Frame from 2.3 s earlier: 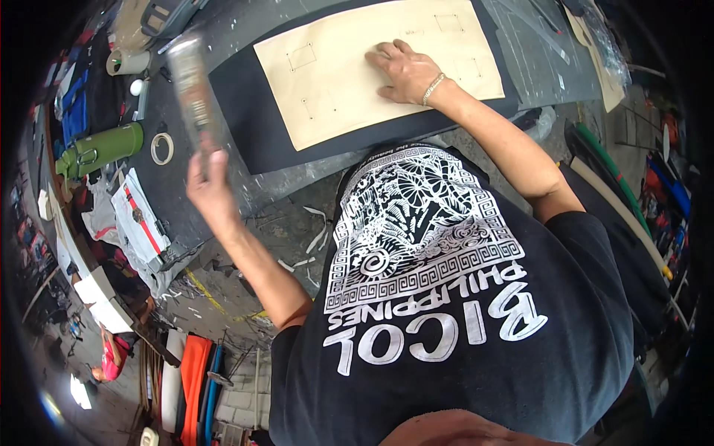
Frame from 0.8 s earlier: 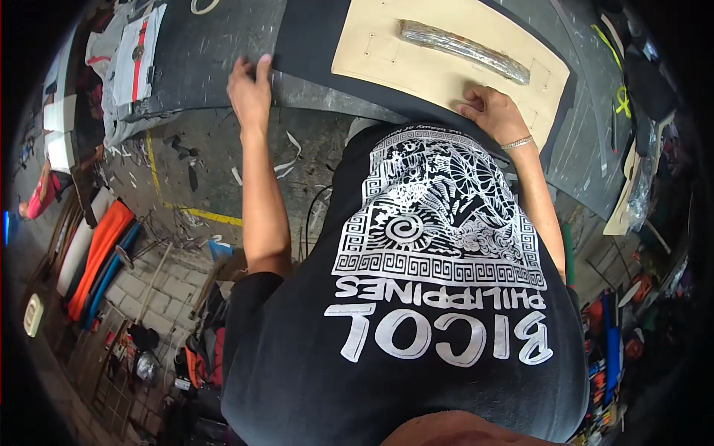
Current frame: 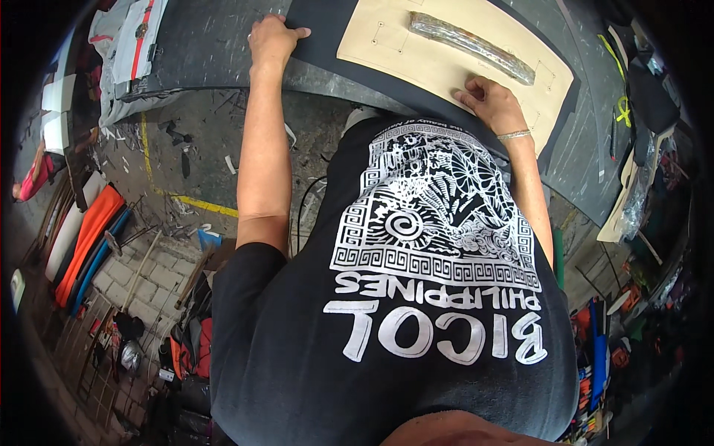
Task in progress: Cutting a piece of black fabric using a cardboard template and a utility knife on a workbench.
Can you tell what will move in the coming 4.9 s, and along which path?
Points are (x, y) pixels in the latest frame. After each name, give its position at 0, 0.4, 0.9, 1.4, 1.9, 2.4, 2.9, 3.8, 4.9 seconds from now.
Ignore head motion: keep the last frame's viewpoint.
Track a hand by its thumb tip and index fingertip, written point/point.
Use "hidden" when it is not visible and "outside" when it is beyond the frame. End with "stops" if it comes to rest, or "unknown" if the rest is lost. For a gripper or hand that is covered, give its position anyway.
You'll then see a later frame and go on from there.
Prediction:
tan cardboard template: (462, 61) (462, 61) (462, 61) (439, 47) (443, 48) (444, 51) (444, 52) (420, 38) (439, 27)
black fabric piece: (318, 27) (320, 23) (306, 6) outside outside outside outside outside outside
utility knife: (612, 139) (612, 139) (612, 139) (612, 139) (612, 139) (612, 139) (612, 139) hidden (562, 131)
long steel ruler: (598, 107) (598, 107) (598, 107) (598, 107) (598, 107) (598, 107) (598, 107) (598, 107) (568, 108)
left hand: (309, 30)/(284, 19) (306, 18)/(282, 6) (303, 1)/outside (337, 2)/outside outside outside outside (353, 54)/(335, 33) (499, 75)/(481, 66)
right hand: (460, 94)/(474, 91) (458, 89)/(472, 84) (468, 93)/(472, 88) (520, 97)/(524, 97) (525, 97)/(543, 97) (535, 105)/(538, 114) (535, 104)/(540, 114) (596, 115)/(609, 114) (556, 134)/(565, 131)

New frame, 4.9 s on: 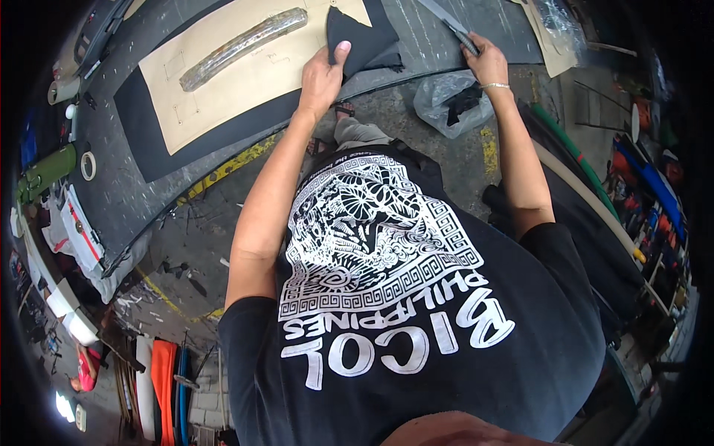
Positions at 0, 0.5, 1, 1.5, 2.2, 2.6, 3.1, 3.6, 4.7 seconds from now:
tan cardboard template: (254, 62) (230, 81) stops
black fabric piece: (138, 123) (265, 161) stops
utility knife: (462, 39) (413, 17) outside outside outside (467, 54) (456, 76) (480, 110) (277, 98)
long steel ruler: (440, 13) (417, 11) outside outside outside (388, 12) (394, 23) (388, 2) (231, 145)
left hand: (355, 42)/(341, 46) (379, 88)/(358, 67) (191, 153)/(178, 152) (191, 148)/(177, 140) (178, 116)/(167, 110) (182, 90)/(157, 86) (184, 89)/(156, 87) (185, 94)/(166, 90) (205, 145)/(178, 144)
right hand: (468, 43)/(473, 33) (408, 23)/(416, 16) (325, 3)/(336, 3) (340, 9)/outside outside (457, 68)/(476, 53) (454, 89)/(478, 80) (491, 117)/(501, 103) (302, 95)/(294, 75)

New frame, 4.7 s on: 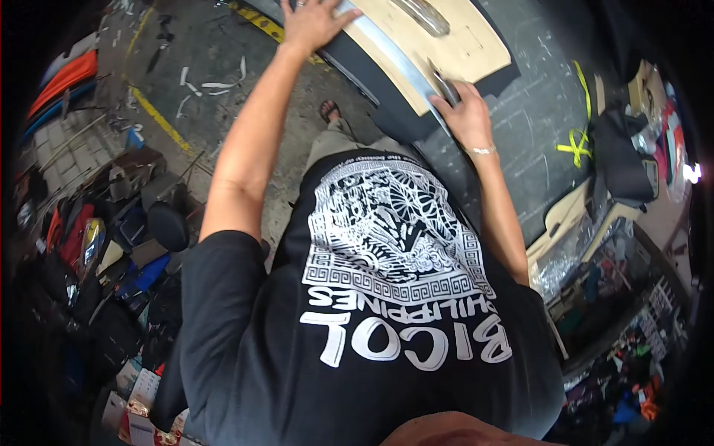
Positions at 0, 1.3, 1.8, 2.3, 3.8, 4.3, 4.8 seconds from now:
utility knife: (444, 86) (432, 105) (426, 103) (433, 109) (439, 109) (439, 106) (373, 39)
long steel ruler: (390, 54) (390, 73) (385, 69) (368, 47) (389, 67) (392, 68) (371, 33)
left hand: (360, 16)/outside (353, 37)/outside (345, 39)/outside (362, 42)/outside (341, 21)/outside (341, 17)/outside outside
right hand: (439, 98)/(453, 85) (421, 120)/(439, 107) (421, 118)/(438, 104) (426, 122)/(444, 112) (429, 119)/(442, 107) (430, 118)/(444, 107) (388, 55)/(381, 29)

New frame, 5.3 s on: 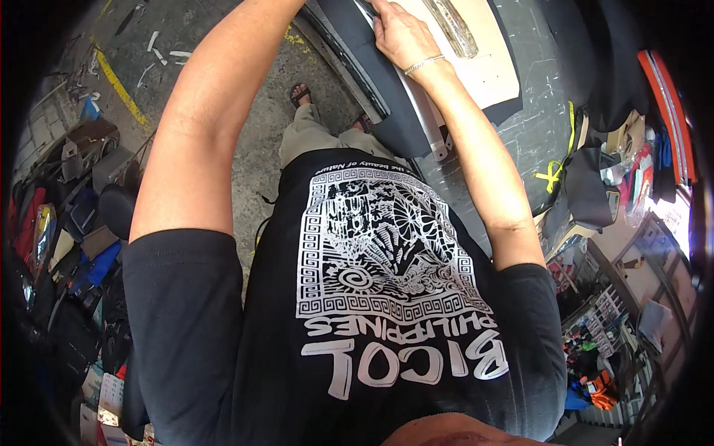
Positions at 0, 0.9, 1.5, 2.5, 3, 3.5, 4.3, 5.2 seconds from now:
utility knife: (368, 9) (424, 130) (459, 167) outside (418, 57) (489, 135) (506, 165) (490, 187)
long steel ruler: (413, 95) (395, 75) (383, 65) (425, 82) (397, 19) (431, 64) (384, 40) (450, 111)
left hand: outside outside outside outside outside outside outside (437, 98)/(441, 87)
right hand: (388, 18)/outside (432, 148)/(426, 119) (460, 179)/(464, 156) outside (427, 74)/(423, 52) (472, 134)/(484, 126) (494, 170)/(502, 169) (490, 180)/(484, 179)

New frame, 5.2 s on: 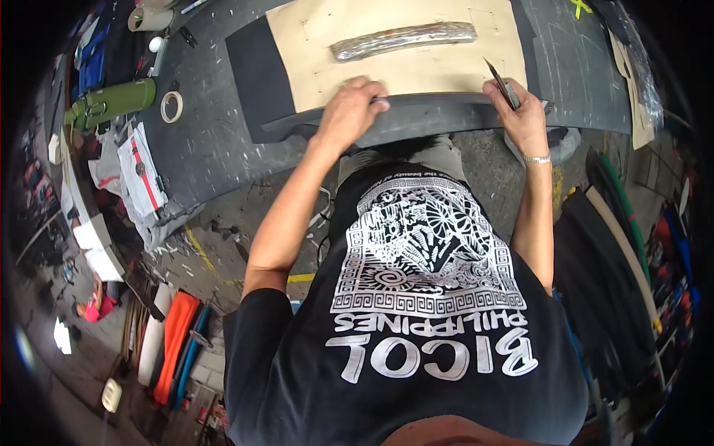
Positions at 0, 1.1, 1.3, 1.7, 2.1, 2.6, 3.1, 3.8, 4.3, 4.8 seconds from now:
utility knife: (502, 87) (441, 140) (442, 152) (454, 189) (446, 124) (447, 126) (446, 129) (443, 131) stops
long steel ruler: (404, 99) (392, 66) (406, 75) (426, 94) (420, 73) (420, 80) (421, 87) (420, 90) (417, 65) (417, 62)
left hand: (390, 106)/(382, 97) outside outside outside outside outside outside outside stops
right hand: (490, 86)/(495, 88) (432, 138)/(443, 146) (433, 147)/(444, 156) (446, 182)/(459, 188) (433, 132)/(454, 129) (431, 134)/(454, 139) (428, 138)/(452, 138) (430, 140)/(450, 137) (432, 142)/(455, 145) (432, 142)/(458, 150)

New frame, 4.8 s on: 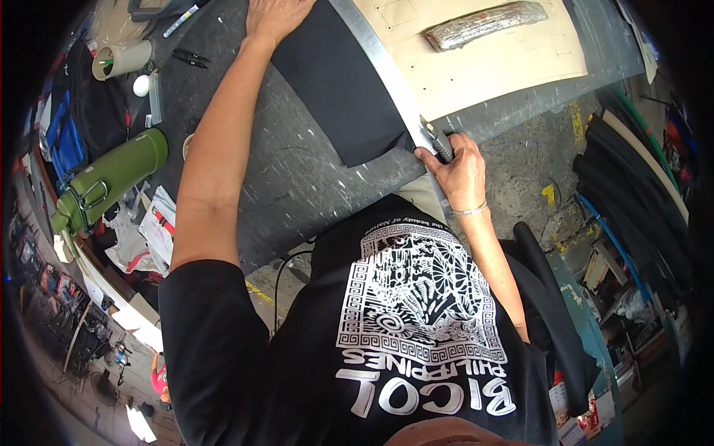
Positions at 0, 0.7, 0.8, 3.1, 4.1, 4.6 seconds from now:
black fabric piece: (340, 87) (340, 87) (340, 87) (340, 87) (300, 87) (273, 155)
utility knife: (438, 142) (448, 113) (438, 104) (446, 164) (476, 122) (436, 108)
long steel ruler: (388, 72) (402, 78) (400, 77) (404, 98) (414, 75) (380, 62)
left hand: outside outside outside outside (399, 146)/(410, 132) (227, 225)/(222, 216)
right hand: (425, 152)/(453, 155) (446, 130)/(459, 107) (440, 121)/(451, 93) (454, 182)/(459, 156) (463, 130)/(471, 128) (431, 120)/(438, 101)

